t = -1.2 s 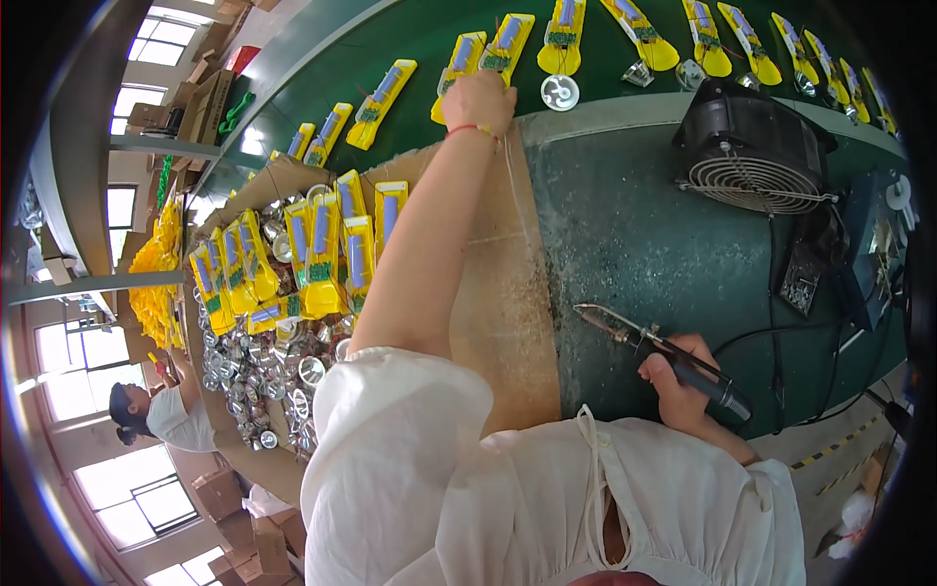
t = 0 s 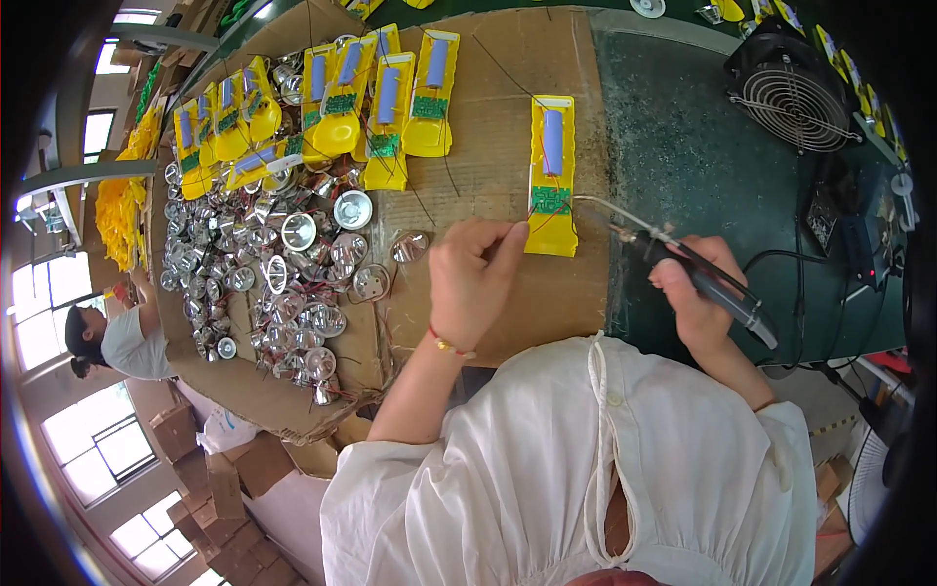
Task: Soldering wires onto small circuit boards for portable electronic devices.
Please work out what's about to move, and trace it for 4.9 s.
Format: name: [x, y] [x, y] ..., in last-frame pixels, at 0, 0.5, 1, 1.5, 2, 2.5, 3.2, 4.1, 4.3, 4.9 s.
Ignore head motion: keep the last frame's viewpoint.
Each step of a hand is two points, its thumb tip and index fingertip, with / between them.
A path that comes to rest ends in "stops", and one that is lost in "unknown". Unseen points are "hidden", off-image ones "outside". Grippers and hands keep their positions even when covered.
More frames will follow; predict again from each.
soldering iron with solder feeder: [691, 274] [665, 257] [670, 257] [681, 259] [683, 268] [683, 265] [708, 260] [688, 271] [674, 272] [688, 267]
silver reflector cup with wires: hidden [502, 248] [501, 245] [498, 245] [507, 247] [520, 276] stops
left hand: [518, 231]/[512, 232] [530, 224]/[524, 230] [529, 223]/[523, 229] [528, 225]/[522, 231] [532, 223]/[526, 223] [543, 224]/[536, 227] stops
right hand: [661, 261]/[672, 249] [636, 244]/[646, 239] [644, 246]/[651, 238] [662, 241]/[666, 234] [653, 257]/[660, 249] [659, 253]/[664, 247] [696, 250]/[697, 244] [662, 267]/[674, 249] [642, 268]/[655, 253] [667, 262]/[679, 251]

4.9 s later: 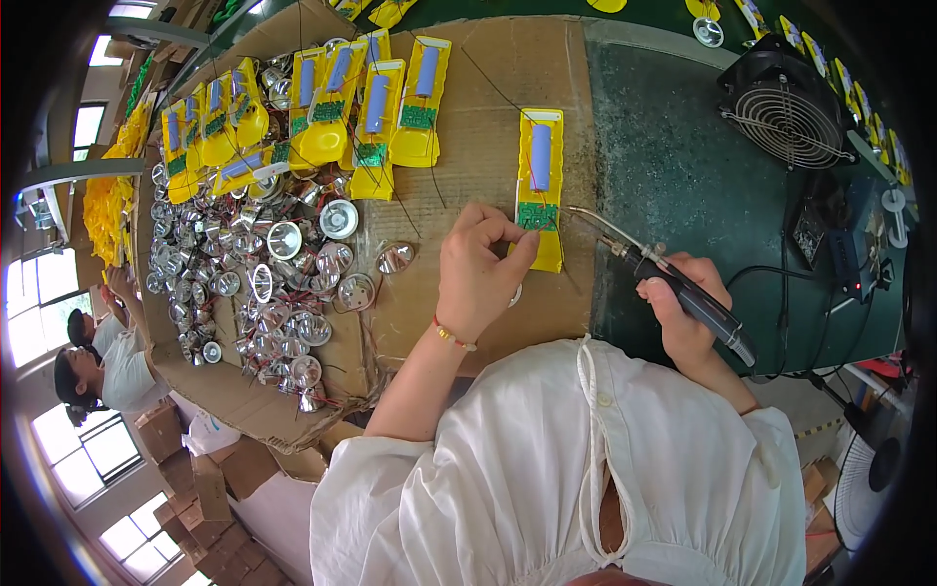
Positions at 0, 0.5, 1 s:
soldering iron with solder feeder: [672, 284] [689, 283] [711, 276]
left hand: [531, 235]/[524, 237] [529, 237]/[521, 236] [506, 238]/[499, 241]
right hand: [652, 279]/[664, 268] [672, 277]/[680, 268] [694, 269]/[698, 259]

